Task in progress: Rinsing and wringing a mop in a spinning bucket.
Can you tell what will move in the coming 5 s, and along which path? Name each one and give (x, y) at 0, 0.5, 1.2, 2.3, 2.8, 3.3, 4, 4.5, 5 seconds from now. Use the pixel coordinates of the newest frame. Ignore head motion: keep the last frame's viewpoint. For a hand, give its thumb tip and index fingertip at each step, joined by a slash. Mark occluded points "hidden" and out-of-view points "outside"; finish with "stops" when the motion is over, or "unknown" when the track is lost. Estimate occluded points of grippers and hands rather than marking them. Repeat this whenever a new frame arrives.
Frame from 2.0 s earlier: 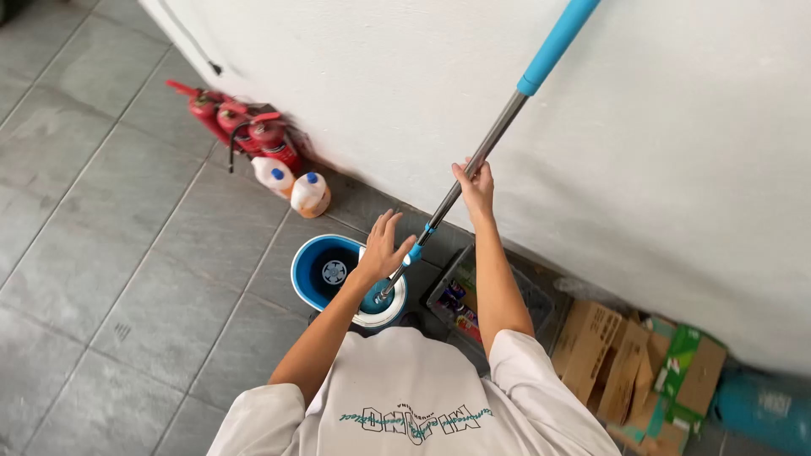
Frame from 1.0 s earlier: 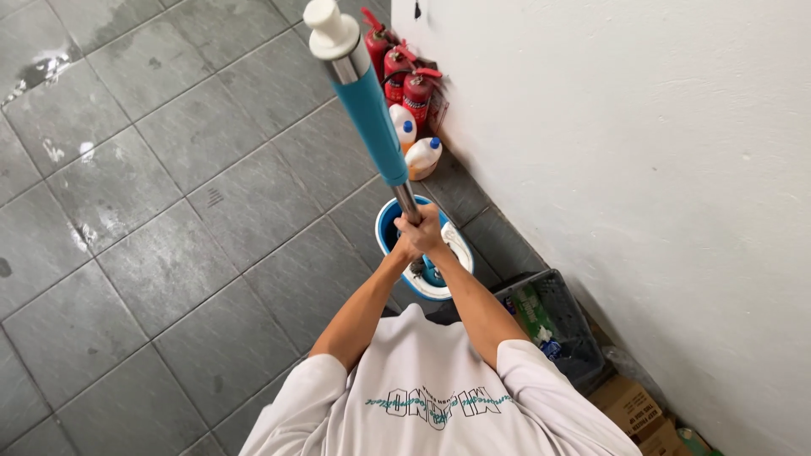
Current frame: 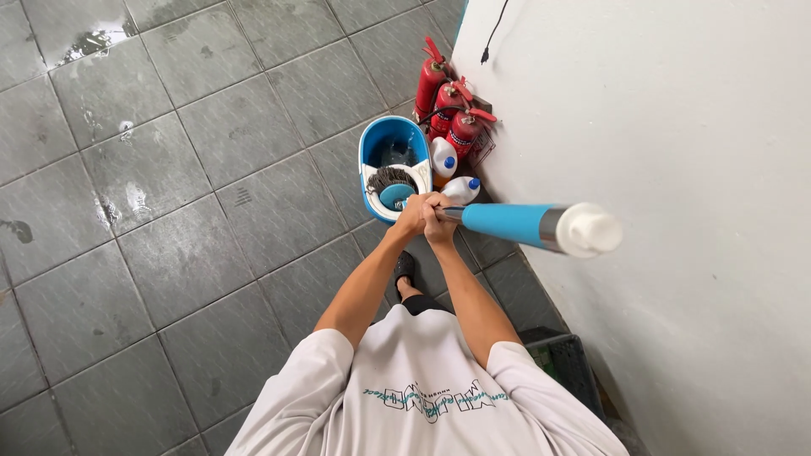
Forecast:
spin mop with steel pole and blue grip: (444, 213) (435, 138) (412, 93) (395, 39) outside outside outside outside outside
blue and white spin bucket: (394, 170) (393, 95) (379, 61) outside outside outside outside outside outside
left hand: (445, 212)/(444, 206) (431, 134)/(426, 132) (413, 92)/(410, 89) (383, 69)/(377, 46) outside outside outside outside outside
right hand: (425, 203)/(426, 210) (414, 123)/(417, 128) (396, 76)/(399, 80) (380, 22)/(384, 24) outside outside outside outside outside

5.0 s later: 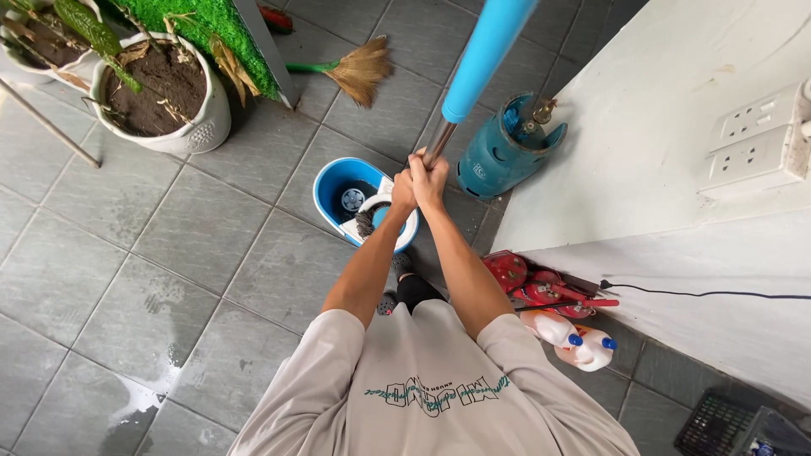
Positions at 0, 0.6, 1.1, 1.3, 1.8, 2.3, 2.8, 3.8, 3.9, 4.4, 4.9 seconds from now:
spin mop with steel pole and blue grip: (431, 155) (424, 71) (443, 32) (444, 15) outside outside outside outside outside outside outside
blue and white spin bucket: (365, 206) (339, 142) (339, 115) (337, 108) (352, 50) (358, 11) outside outside outside outside outside
left hand: (428, 176)/(420, 179) (419, 98)/(410, 104) (433, 70)/(424, 77) (433, 59)/(425, 64) (424, 14)/(419, 19) outside outside outside outside outside outside
right hand: (413, 155)/(415, 161) (408, 59)/(411, 69) (427, 9)/(431, 25) outside/(430, 11) outside outside outside outside outside outside outside

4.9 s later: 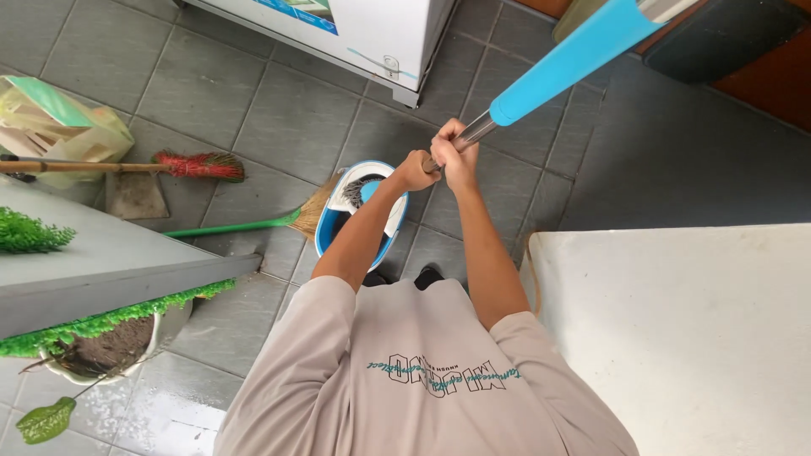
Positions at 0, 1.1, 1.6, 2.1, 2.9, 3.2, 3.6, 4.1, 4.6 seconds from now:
spin mop with steel pole and blue grip: (456, 146) (306, 112) (261, 105) (326, 73) (358, 37) (363, 48) (396, 81) (366, 112) (302, 102)
blue and white spin bucket: (361, 218) (284, 196) (290, 183) (327, 153) (316, 102) (316, 96) (327, 101) (296, 96) (224, 107)
left hand: (436, 175)/(429, 175) (323, 136)/(322, 122) (290, 112)/(280, 96) (338, 92)/(328, 83) (347, 73)/(340, 72) (356, 82)/(354, 81) (372, 98)/(365, 94) (332, 115)/(315, 118) (284, 114)/(276, 120)
right hand: (437, 143)/(443, 145) (268, 116)/(276, 121) (233, 113)/(242, 114) (309, 74)/(318, 74) (323, 18)/(326, 19) (331, 40)/(335, 40) (376, 68)/(379, 72) (332, 89)/(338, 87) (260, 97)/(265, 95)

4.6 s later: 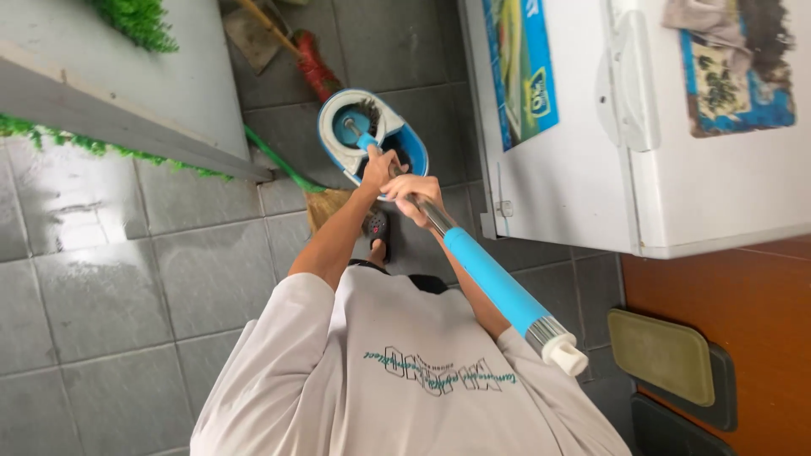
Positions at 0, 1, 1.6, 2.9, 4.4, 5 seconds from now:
spin mop with steel pole and blue grip: (421, 203) (376, 241) (376, 209) (401, 228) (476, 76) outside
blue and white spin bucket: (373, 141) (381, 198) (382, 194) (386, 164) (446, 16) outside
left hand: (405, 170)/(395, 166) (379, 208)/(378, 206) (388, 201)/(387, 181) (399, 212)/(404, 191) (451, 46)/(455, 41) outside
right hand: (396, 201)/(401, 202) (347, 243)/(362, 247) (347, 202)/(362, 211) (382, 210)/(388, 218) (468, 44)/(478, 49) outside

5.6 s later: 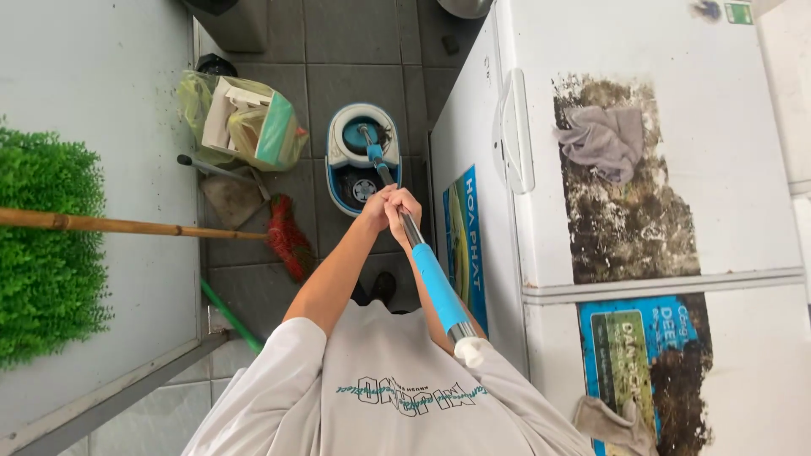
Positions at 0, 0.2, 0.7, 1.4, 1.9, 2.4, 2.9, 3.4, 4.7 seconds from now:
spin mop with steel pole and blue grip: (404, 215) (400, 188) (388, 108) outside outside outside outside outside outside
blue and white spin bucket: (364, 160) (360, 125) (342, 41) outside outside outside outside outside outside
left hand: (392, 182)/(398, 190) (391, 157)/(393, 166) (382, 82)/(386, 91) outside outside outside outside outside outside
right hand: (387, 198)/(394, 205) (382, 169)/(390, 176) (370, 71)/(376, 80) outside outside outside outside outside outside

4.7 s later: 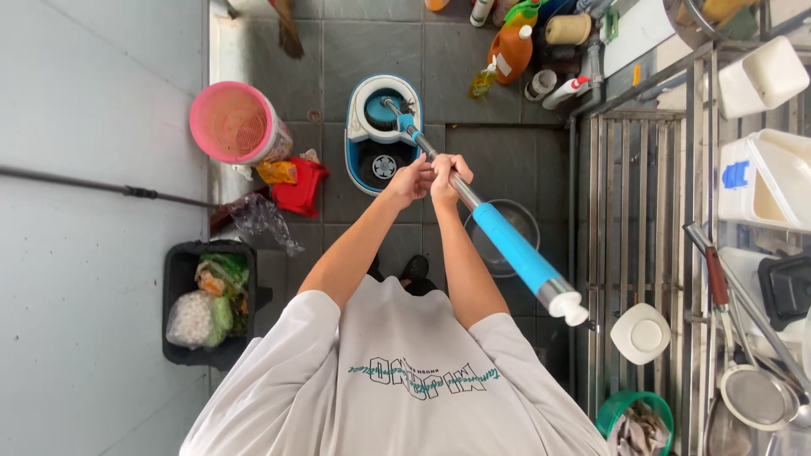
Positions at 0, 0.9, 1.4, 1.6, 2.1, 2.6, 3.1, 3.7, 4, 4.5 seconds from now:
spin mop with steel pole and blue grip: (454, 180) (463, 70) (472, 59) (477, 57) (458, 26) (456, 20) (448, 10) (446, 5) (450, 0) (454, 48)
blue and white spin bucket: (384, 136) (362, 71) (372, 64) (376, 60) (371, 25) (365, 16) (365, 16) (380, 1) (383, 0) (393, 16)
left hand: (423, 153)/(433, 166) (431, 74)/(434, 53) (446, 67)/(453, 48) (448, 71)/(454, 53) (440, 36)/(462, 30) (439, 27)/(457, 28) (430, 19)/(452, 19) (432, 21)/(442, 25) (432, 16)/(443, 19) (437, 46)/(447, 42)
right hand: (443, 154)/(441, 165) (462, 34)/(455, 52) (455, 27)/(464, 31) (464, 19)/(474, 23) (453, 0)/(462, 11) outside outside outside outside (450, 23)/(455, 27)

